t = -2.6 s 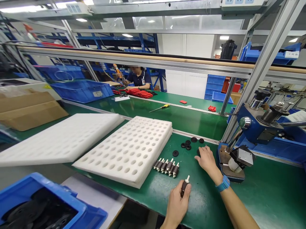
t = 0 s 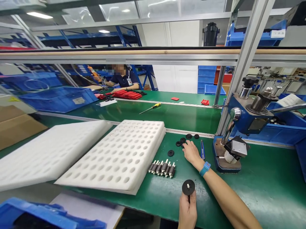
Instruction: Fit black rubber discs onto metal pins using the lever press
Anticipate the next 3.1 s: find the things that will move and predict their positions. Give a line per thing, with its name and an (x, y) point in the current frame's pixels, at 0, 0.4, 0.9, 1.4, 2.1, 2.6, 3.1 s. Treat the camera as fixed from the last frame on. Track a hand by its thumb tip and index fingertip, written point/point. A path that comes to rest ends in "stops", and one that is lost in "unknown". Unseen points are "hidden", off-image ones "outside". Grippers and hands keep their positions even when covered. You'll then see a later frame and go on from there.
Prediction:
large black rubber disc: (188, 187) (194, 188) (199, 201) (199, 205) (200, 206) (200, 203) (200, 203)
black rubber disc: (184, 145) (193, 156) (201, 200) (203, 203) (204, 205) (204, 203) (204, 203)
left hand: (193, 190)/(196, 191) (196, 190)/(197, 182) (206, 205)/(207, 196) (211, 212)/(209, 208) (211, 217)/(206, 210) (207, 217)/(208, 213) (209, 215)/(208, 213)
right hand: (181, 150)/(182, 144) (193, 159)/(193, 157) (203, 209)/(194, 193) (206, 214)/(198, 200) (205, 216)/(201, 198) (204, 212)/(201, 198) (205, 211)/(202, 202)

